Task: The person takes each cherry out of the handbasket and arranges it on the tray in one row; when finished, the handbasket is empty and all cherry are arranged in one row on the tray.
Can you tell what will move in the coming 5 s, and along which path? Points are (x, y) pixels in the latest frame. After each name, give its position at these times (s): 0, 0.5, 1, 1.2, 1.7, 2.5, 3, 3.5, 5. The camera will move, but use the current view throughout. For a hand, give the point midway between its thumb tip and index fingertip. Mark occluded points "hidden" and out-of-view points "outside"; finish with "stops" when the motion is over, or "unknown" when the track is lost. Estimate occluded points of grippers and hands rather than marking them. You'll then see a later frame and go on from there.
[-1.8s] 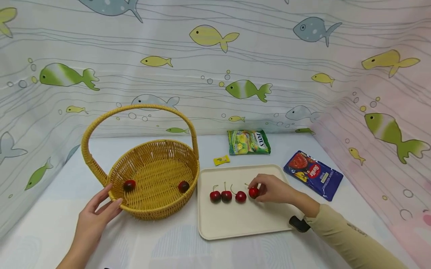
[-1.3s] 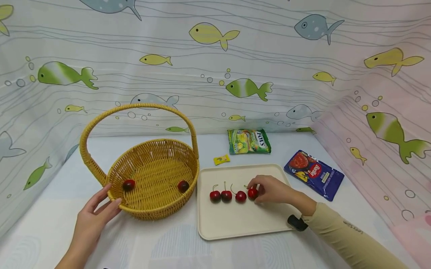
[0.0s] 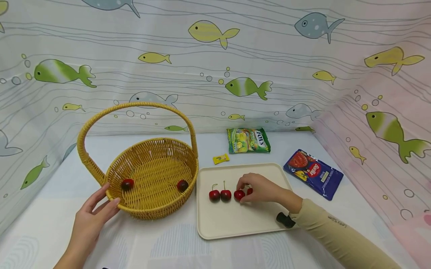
dark red cherry: (127, 184) (127, 184) (127, 184) (127, 184) (127, 184) (127, 184) (127, 184) (127, 184) (169, 179)
right hand: (235, 198) (230, 187) (203, 174) (194, 171) (170, 170) (135, 174) (128, 183) (125, 186) (166, 181)

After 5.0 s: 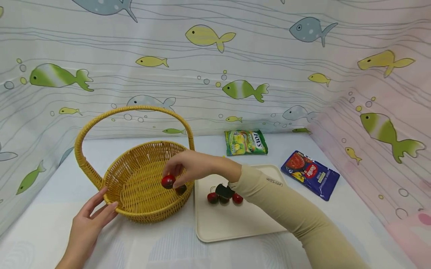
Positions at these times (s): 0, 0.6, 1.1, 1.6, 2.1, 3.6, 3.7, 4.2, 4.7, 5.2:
dark red cherry: (168, 182) (211, 185) (244, 188) (263, 193) (263, 195) hidden hidden hidden (263, 194) (263, 194)
dark red cherry: (181, 190) (181, 190) (181, 190) (181, 190) (181, 190) (181, 190) (181, 190) (165, 186) (155, 189) (156, 190)
right hand: (165, 184) (208, 189) (242, 191) (260, 195) (261, 196) (174, 168) (169, 171) (154, 185) (146, 177) (152, 189)

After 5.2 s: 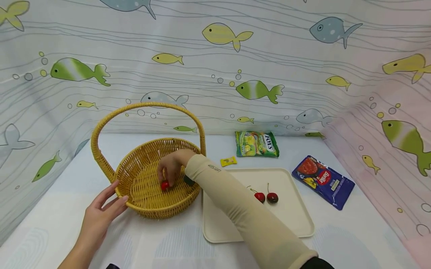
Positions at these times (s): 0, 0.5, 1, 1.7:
dark red cherry: (165, 186) (163, 187) (166, 170) (263, 175)
right hand: (161, 185) (157, 188) (159, 175) (254, 180)

